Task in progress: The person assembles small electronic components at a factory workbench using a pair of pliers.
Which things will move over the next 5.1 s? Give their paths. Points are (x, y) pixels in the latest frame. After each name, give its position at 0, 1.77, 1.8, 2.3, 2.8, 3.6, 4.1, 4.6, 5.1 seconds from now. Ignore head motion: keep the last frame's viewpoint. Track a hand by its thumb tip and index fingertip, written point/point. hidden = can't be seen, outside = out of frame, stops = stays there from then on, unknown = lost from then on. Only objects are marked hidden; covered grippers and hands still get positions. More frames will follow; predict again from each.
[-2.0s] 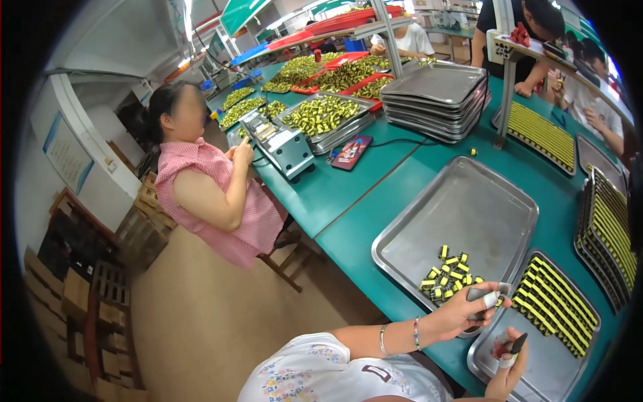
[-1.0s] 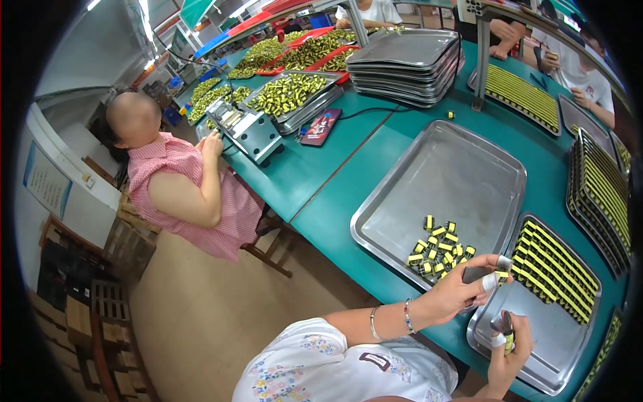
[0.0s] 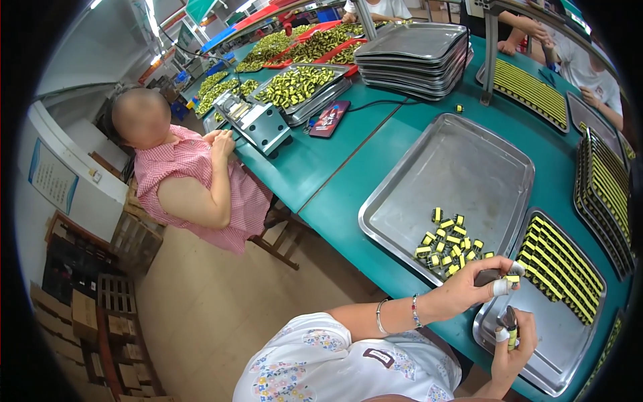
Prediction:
pliers with yellow-green taped handles: (511, 330) (507, 312) (508, 313) (507, 313) (509, 315) (506, 317) (517, 302) (522, 304) (510, 312)
small dark square plate: (486, 277) (479, 274) (479, 274) (479, 278) (479, 278) (478, 278) (480, 299) (470, 274) (475, 278)
small yellow and black transformer: (512, 280) (499, 276) (499, 276) (498, 282) (498, 283) (498, 278) (500, 292) (505, 301) (490, 298)
left hand: (511, 287)/(518, 270) (496, 279)/(502, 267) (496, 280)/(501, 266) (497, 296)/(498, 271) (499, 298)/(499, 271) (498, 289)/(500, 269) (503, 284)/(512, 272) (471, 245)/(492, 244) (458, 237)/(499, 241)
right hand: (503, 326)/(510, 318) (500, 323)/(512, 302) (500, 322)/(513, 302) (502, 322)/(514, 302) (501, 321)/(514, 307) (496, 323)/(510, 310) (505, 307)/(503, 288) (517, 305)/(502, 291) (486, 310)/(500, 291)

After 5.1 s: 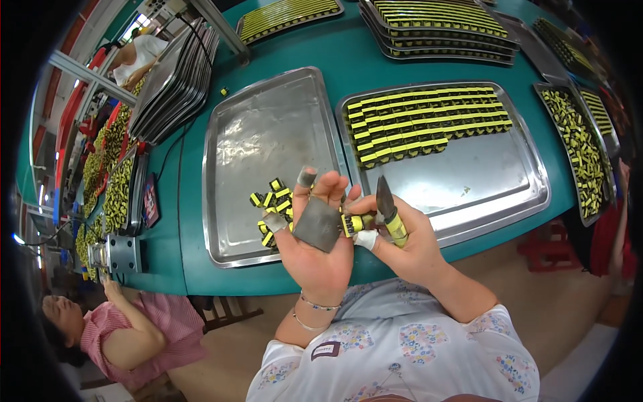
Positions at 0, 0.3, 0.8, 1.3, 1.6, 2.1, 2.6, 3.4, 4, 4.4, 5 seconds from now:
pliers with yellow-green taped handles: (391, 214) (374, 237) (375, 245) (379, 239) (382, 237) (387, 240) (388, 270) (483, 158) (454, 139) (462, 139) (507, 225)
small dark square plate: (318, 224) (321, 231) (328, 235) (332, 235) (337, 236) (346, 241) (306, 247) (269, 252) (270, 248) (257, 243) (236, 237)
small yellow and black transformer: (353, 224) (344, 233) (344, 239) (348, 238) (349, 238) (356, 241) (403, 205) (465, 153) hidden hidden (456, 143)
small yellow and black transformer: hidden hidden hidden hidden hidden hidden hidden hidden hidden (270, 232) (252, 222)
left hand: (265, 213)/(308, 174) (260, 232)/(311, 171) (271, 261)/(303, 163) (281, 268)/(310, 161) (290, 273)/(316, 160) (324, 280)/(344, 167) (362, 237)/(375, 195) (279, 248)/(272, 227) (273, 243)/(274, 220) (266, 241)/(265, 216) (253, 227)/(252, 212)
right hand: (361, 236)/(358, 209) (367, 244)/(349, 221) (372, 249)/(349, 226) (374, 246)/(355, 227) (373, 247)/(357, 230) (375, 249)/(362, 232) (379, 258)/(362, 247) (477, 171)/(474, 144) (459, 150)/(458, 132) (467, 150)/(463, 132) (494, 219)/(498, 215)

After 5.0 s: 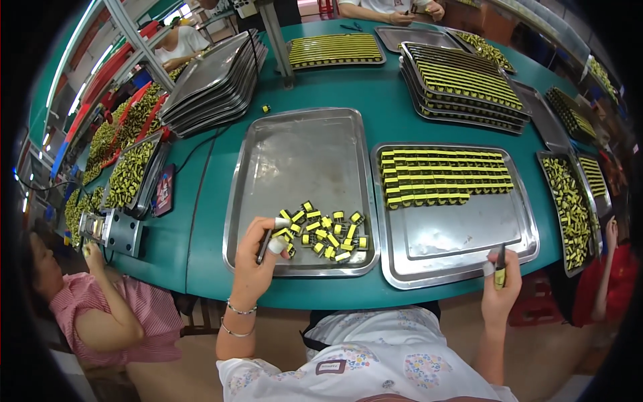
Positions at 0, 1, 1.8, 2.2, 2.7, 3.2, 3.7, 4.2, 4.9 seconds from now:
pliers with yellow-green taped handles: (500, 268) (441, 247) (433, 241) (424, 248) (414, 249) (414, 252) (413, 254) (411, 255) (415, 250)
small dark square plate: (263, 246) (383, 243) (360, 244) (350, 242) (354, 243) (358, 250) stops
small yellow and black transformer: (282, 235) (415, 244) (388, 233) (378, 232) stops
left hand: (282, 240)/(284, 227) (409, 244)/(408, 232) (383, 239)/(386, 218) (373, 235)/(379, 218) (379, 238)/(374, 221) (385, 248)/(372, 229) (386, 247)/(373, 228) (384, 246)/(368, 227) (381, 243)/(370, 227)
right hand: (490, 263)/(493, 259) (426, 249)/(424, 236) (418, 249)/(416, 235) (415, 254)/(417, 237) (414, 261)/(413, 239) (417, 263)/(415, 243) (414, 263)/(416, 246) (410, 264)/(413, 248) (410, 258)/(415, 244)

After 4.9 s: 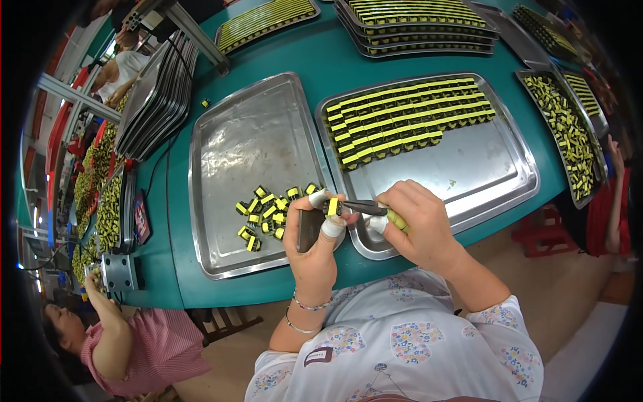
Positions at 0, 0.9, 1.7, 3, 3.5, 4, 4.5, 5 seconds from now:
pliers with yellow-green taped handles: (386, 212) (388, 212) (391, 206) (353, 229) (358, 231) stops
small yellow and black transformer: (333, 207) (336, 209) (338, 207) (330, 228) stops
left hand: (338, 216)/(324, 200) (327, 211)/(335, 197) (326, 211)/(338, 193) (260, 232)/(298, 176) (268, 233)/(300, 176) (281, 230)/(308, 173) stops
right hand: (383, 223)/(383, 207) (385, 223)/(385, 204) (383, 222)/(382, 202) (346, 237)/(330, 215) (349, 240)/(330, 215) (353, 246)/(330, 224) (351, 243)/(331, 224) (355, 239)/(331, 223)

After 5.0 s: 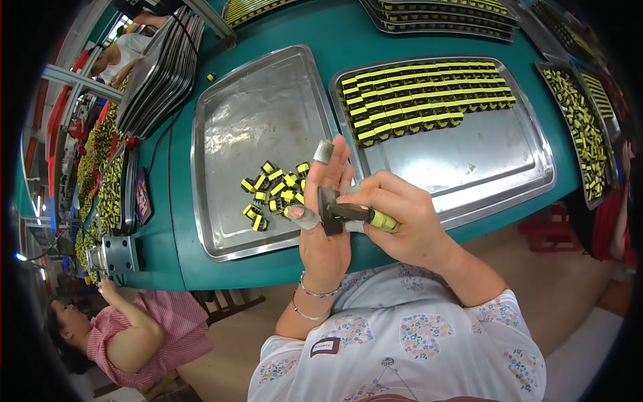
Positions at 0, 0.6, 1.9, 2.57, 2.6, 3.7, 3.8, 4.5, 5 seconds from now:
pliers with yellow-green taped handles: (370, 215) (374, 213) (374, 218) (386, 216) (387, 216) (382, 217) (381, 213) (374, 247) (381, 244)
small dark square plate: (330, 211) (333, 212) (334, 213) (346, 222) (347, 221) (346, 214) (344, 215) hidden hidden
small yellow and black transformer: (344, 211) (347, 214) (347, 214) (355, 218) (356, 217) (358, 215) (357, 215) hidden hidden
left hand: (291, 207)/(325, 145) (294, 214)/(328, 145) (302, 221)/(316, 145) (299, 264)/(325, 146) (302, 265)/(330, 146) (334, 268)/(347, 151) (334, 260)/(346, 151) (335, 209)/(372, 191) (342, 208)/(376, 187)
right hand: (369, 221)/(345, 202) (369, 221)/(359, 204) (366, 223)/(354, 208) (381, 223)/(362, 210) (381, 224)/(362, 209) (372, 225)/(365, 205) (372, 223)/(363, 202) (374, 240)/(359, 231) (378, 243)/(362, 229)

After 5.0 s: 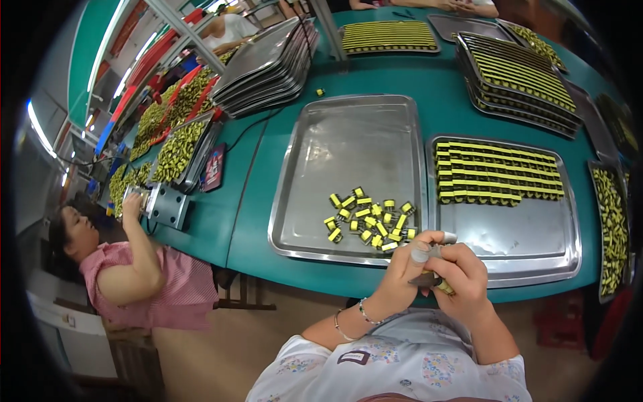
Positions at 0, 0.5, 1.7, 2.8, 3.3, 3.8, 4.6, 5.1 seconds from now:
pliers with yellow-green taped handles: (435, 281) (433, 276) (534, 202) (535, 205) (524, 211) (519, 224) (443, 256) (459, 253)
small dark square plate: hidden hidden hidden hidden (402, 250) (394, 251) (395, 239) (401, 243)
small yellow and black transformer: hidden hidden hidden (409, 233) (410, 231) (412, 230) (424, 233) (434, 242)
left hand: (420, 242)/(443, 237) (419, 241)/(439, 230) (368, 218)/(381, 205) (394, 242)/(409, 223) (395, 241)/(415, 226) (400, 240)/(412, 218) (421, 239)/(417, 226) (424, 240)/(425, 233)
right hand: (430, 282)/(428, 264) (427, 283)/(424, 260) (537, 213)/(538, 197) (535, 215)/(538, 199) (523, 220)/(528, 206) (507, 230)/(509, 224) (431, 257)/(441, 239) (448, 254)/(448, 234)

